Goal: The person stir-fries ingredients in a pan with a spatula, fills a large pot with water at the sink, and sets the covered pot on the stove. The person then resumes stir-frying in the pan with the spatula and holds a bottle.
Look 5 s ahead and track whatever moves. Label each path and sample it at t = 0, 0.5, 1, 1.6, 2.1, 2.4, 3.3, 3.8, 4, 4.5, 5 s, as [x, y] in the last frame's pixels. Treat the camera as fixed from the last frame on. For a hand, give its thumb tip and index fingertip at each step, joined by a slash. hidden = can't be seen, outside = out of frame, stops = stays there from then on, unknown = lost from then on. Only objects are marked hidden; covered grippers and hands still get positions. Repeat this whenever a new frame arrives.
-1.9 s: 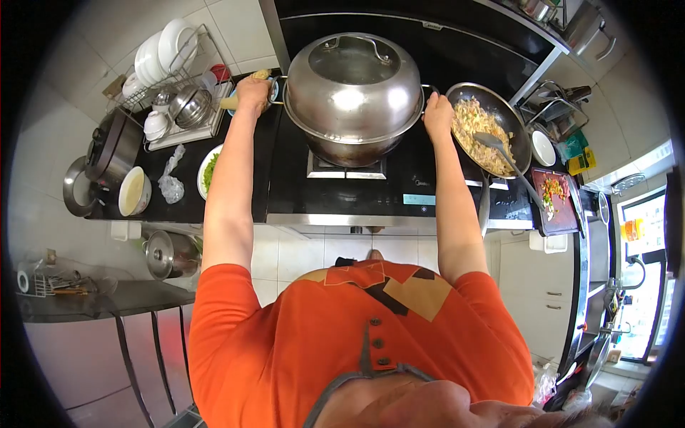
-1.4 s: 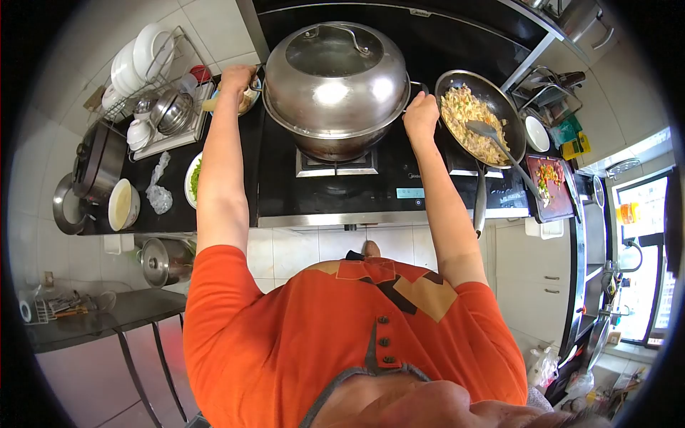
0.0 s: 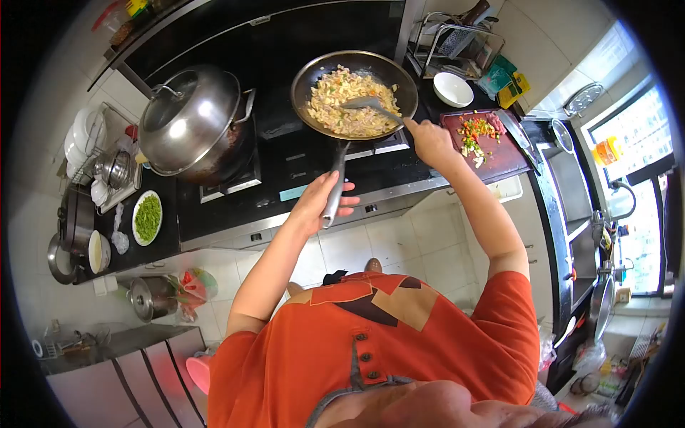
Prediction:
gray spatula: [383, 111] [379, 101] [402, 92] [384, 65] [348, 100] [385, 119] [370, 79] [399, 103] [403, 98] [418, 79] [368, 92]
left hand: [334, 172]/[340, 179] [336, 170]/[341, 171] [325, 169]/[332, 173] [313, 167]/[323, 174] [316, 166]/[323, 173] [323, 165]/[329, 172] [326, 167]/[335, 173] [324, 167]/[336, 167] [323, 168]/[336, 167] [322, 168]/[334, 168] [325, 168]/[333, 172]
right hand: [421, 137]/[413, 123] [423, 93]/[418, 93] [427, 97]/[431, 102] [407, 71]/[408, 70] [389, 104]/[382, 100] [429, 117]/[424, 112] [409, 94]/[393, 81] [441, 91]/[438, 92] [442, 90]/[436, 86] [447, 69]/[449, 69] [404, 107]/[408, 103]

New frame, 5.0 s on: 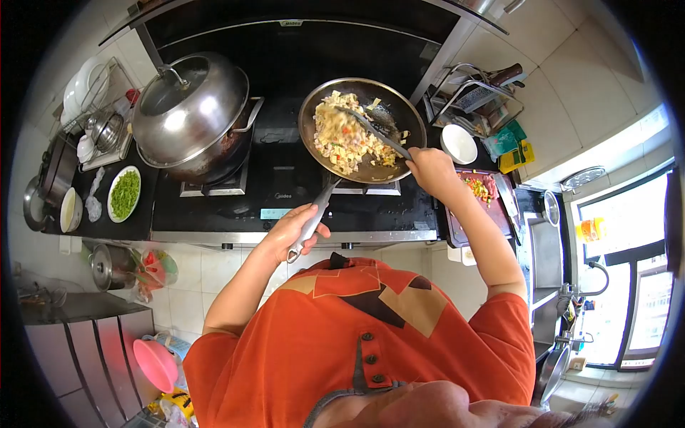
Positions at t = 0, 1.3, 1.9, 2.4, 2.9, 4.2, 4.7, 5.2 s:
gray spatula: [378, 133] [387, 102] [357, 127] [396, 150] [396, 130] [397, 159] [424, 160] [430, 161]
left hand: [315, 206]/[322, 212] [316, 208]/[322, 216] [314, 207]/[319, 216] [318, 208]/[325, 216] [316, 206]/[325, 211] [312, 201]/[308, 185] unknown
right hand: [410, 162]/[415, 159] [409, 123]/[410, 120] [394, 143]/[394, 138] [438, 171]/[431, 166] [433, 151]/[431, 146] [426, 197]/[425, 179] [424, 203]/[422, 184] [476, 180]/[475, 164]

